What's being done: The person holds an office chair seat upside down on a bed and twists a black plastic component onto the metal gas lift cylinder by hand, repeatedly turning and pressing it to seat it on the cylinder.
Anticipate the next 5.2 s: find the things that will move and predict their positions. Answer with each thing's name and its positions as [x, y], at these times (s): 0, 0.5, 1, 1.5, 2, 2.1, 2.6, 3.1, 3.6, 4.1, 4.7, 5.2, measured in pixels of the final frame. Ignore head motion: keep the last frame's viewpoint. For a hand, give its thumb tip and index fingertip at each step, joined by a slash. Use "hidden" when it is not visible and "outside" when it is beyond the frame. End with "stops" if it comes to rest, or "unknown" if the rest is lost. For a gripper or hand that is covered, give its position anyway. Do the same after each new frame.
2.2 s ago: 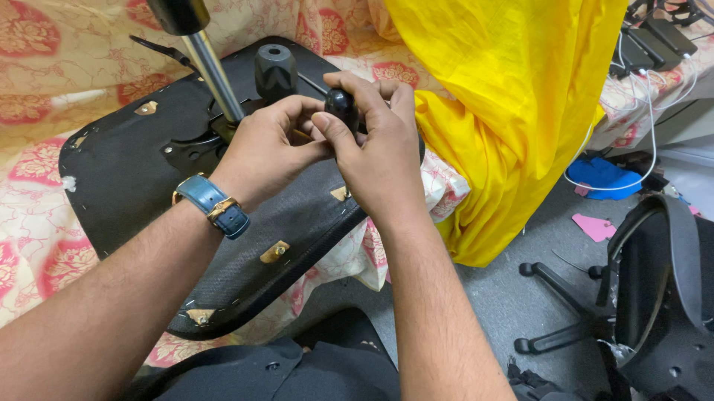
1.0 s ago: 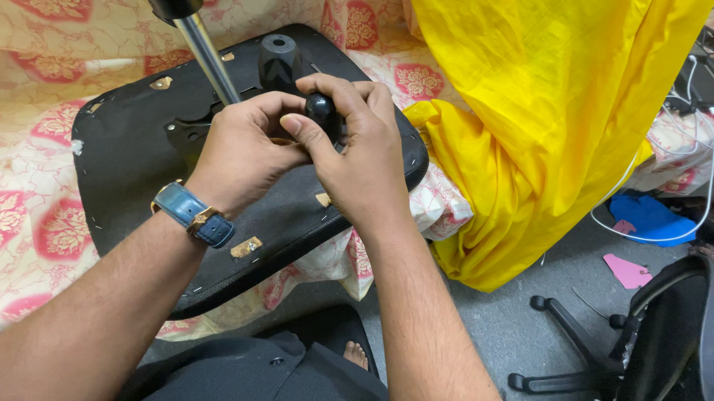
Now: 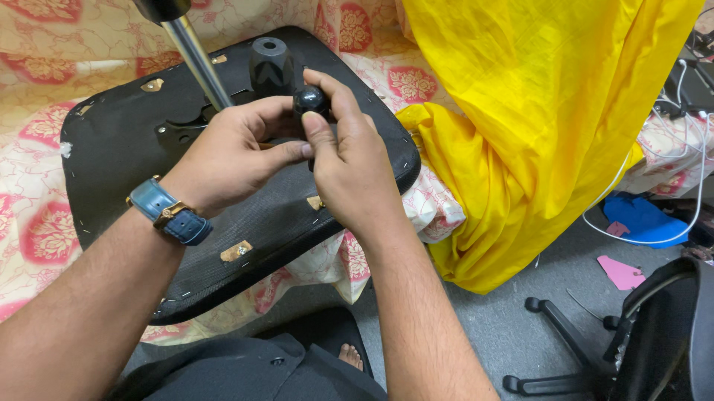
left hand: [310, 147]/[320, 109] [312, 148]/[325, 109] [316, 147]/[322, 113] [312, 143]/[313, 116] [315, 146]/[314, 125] [317, 144]/[321, 127] [315, 143]/[312, 121] [316, 146]/[319, 122] [314, 138]/[326, 106] [318, 141]/[331, 114] [313, 140]/[315, 116] [316, 143]/[324, 111]
right hand: [308, 119]/[312, 76] [312, 112]/[320, 71] [297, 119]/[317, 79] [281, 117]/[308, 74] [290, 116]/[320, 82] [301, 110]/[324, 79] [291, 123]/[313, 83] [290, 125]/[323, 82] [326, 112]/[333, 74] [308, 116]/[318, 67] [291, 117]/[313, 78] [282, 117]/[318, 69]

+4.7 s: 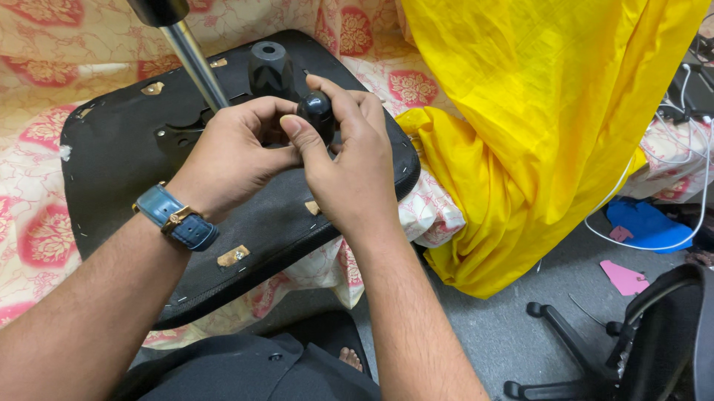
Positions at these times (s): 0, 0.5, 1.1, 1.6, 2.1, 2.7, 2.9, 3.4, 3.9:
left hand: [312, 145]/[314, 120] [315, 148]/[323, 115] [311, 146]/[324, 108] [313, 151]/[316, 119] [312, 151]/[328, 132] [305, 147]/[312, 122] [300, 143]/[314, 111] [304, 152]/[314, 111] [305, 143]/[307, 109]
right hand: [289, 121]/[311, 82] [279, 121]/[316, 73] [315, 117]/[324, 70] [286, 127]/[305, 84] [301, 123]/[328, 84] [288, 130]/[294, 84] [307, 117]/[308, 64] [282, 127]/[298, 84] [276, 128]/[302, 82]

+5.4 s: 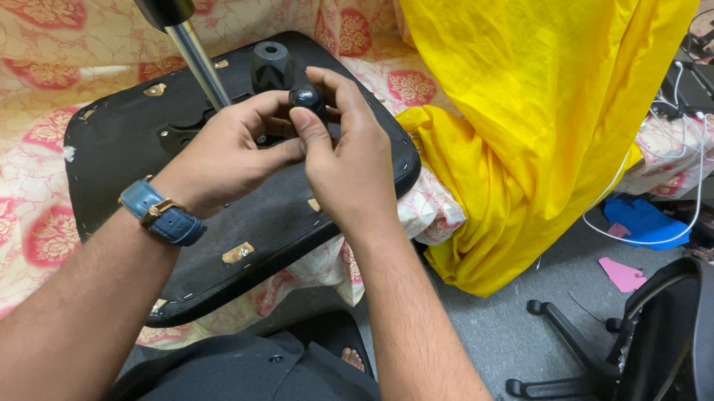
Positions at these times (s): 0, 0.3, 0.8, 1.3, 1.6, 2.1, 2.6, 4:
left hand: [310, 146]/[318, 111] [306, 142]/[308, 108] [309, 143]/[324, 109] [305, 148]/[308, 123] [309, 145]/[315, 118] [312, 149]/[313, 122] [308, 143]/[315, 94] [303, 143]/[316, 113]
right hand: [298, 111]/[312, 70] [265, 118]/[308, 65] [308, 109]/[310, 72] [279, 119]/[313, 86] [314, 106]/[320, 77] [282, 120]/[307, 82] [311, 108]/[314, 77] [302, 113]/[297, 67]

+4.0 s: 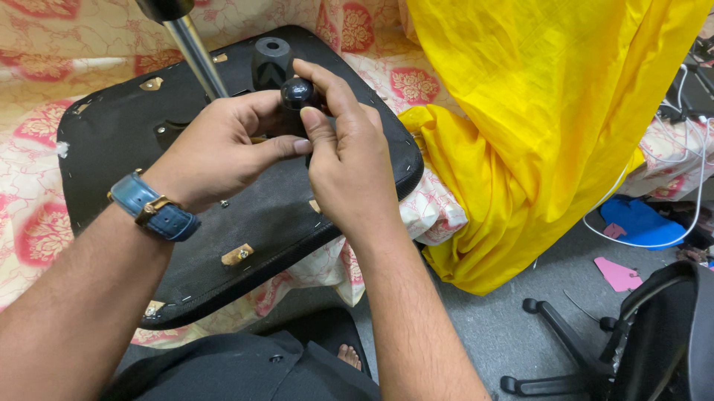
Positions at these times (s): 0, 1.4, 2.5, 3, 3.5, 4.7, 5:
black-handled screwdriver: [305, 123] [321, 121] [321, 120] [329, 120] [325, 115] [328, 126] [332, 124]
left hand: [306, 144]/[319, 112] [313, 135]/[321, 105] [319, 140]/[324, 108] [316, 135]/[307, 112] [321, 141]/[326, 118] [315, 144]/[311, 116] [322, 147]/[318, 114]
right hand: [305, 113]/[301, 65] [303, 114]/[321, 67] [301, 121]/[325, 75] [293, 114]/[324, 69] [310, 108]/[332, 60] [290, 122]/[321, 77] [316, 122]/[342, 78]

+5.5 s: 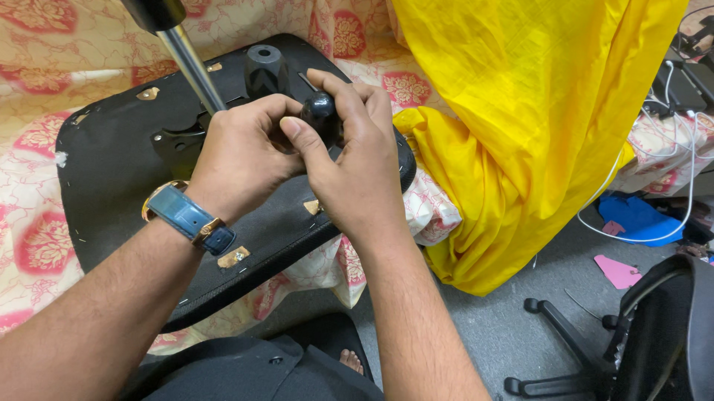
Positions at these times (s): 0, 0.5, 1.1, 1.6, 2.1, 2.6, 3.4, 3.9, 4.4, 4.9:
left hand: [315, 145]/[307, 124] [322, 148]/[322, 130] [315, 156]/[317, 136] [309, 149]/[306, 111] [307, 137]/[320, 128] [304, 134]/[310, 117] [310, 136]/[317, 118] [312, 139]/[303, 120] [308, 151]/[305, 123] [296, 127]/[290, 85]
right hand: [292, 124]/[316, 74] [313, 122]/[320, 66] [304, 127]/[315, 73] [292, 120]/[326, 81] [302, 118]/[305, 66] [278, 113]/[298, 65] [295, 113]/[300, 65] [279, 111]/[311, 73] [283, 121]/[334, 90] [301, 117]/[308, 69]

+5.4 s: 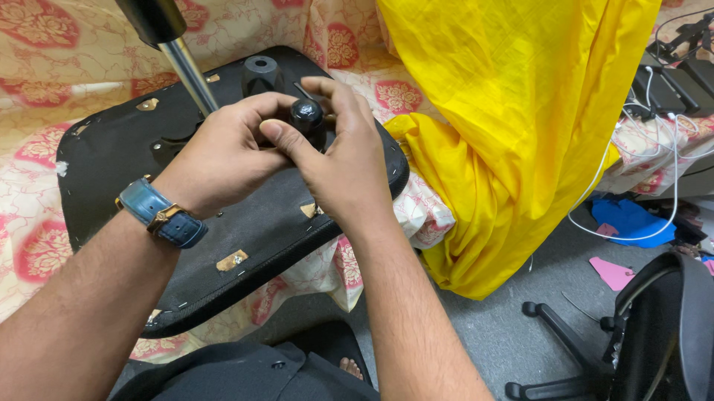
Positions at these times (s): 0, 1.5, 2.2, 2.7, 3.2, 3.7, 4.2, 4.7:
left hand: [301, 154]/[313, 119] [310, 155]/[320, 119] [302, 161]/[308, 117] [293, 141]/[301, 114] [303, 136]/[299, 107] [304, 158]/[311, 85] [300, 134]/[305, 98] [306, 142]/[306, 100]
right hand: [269, 128]/[308, 85] [279, 130]/[309, 97] [270, 139]/[323, 121] [295, 126]/[327, 110] [292, 118]/[307, 77] [274, 125]/[328, 115] [303, 112]/[317, 90] [292, 114]/[326, 98]

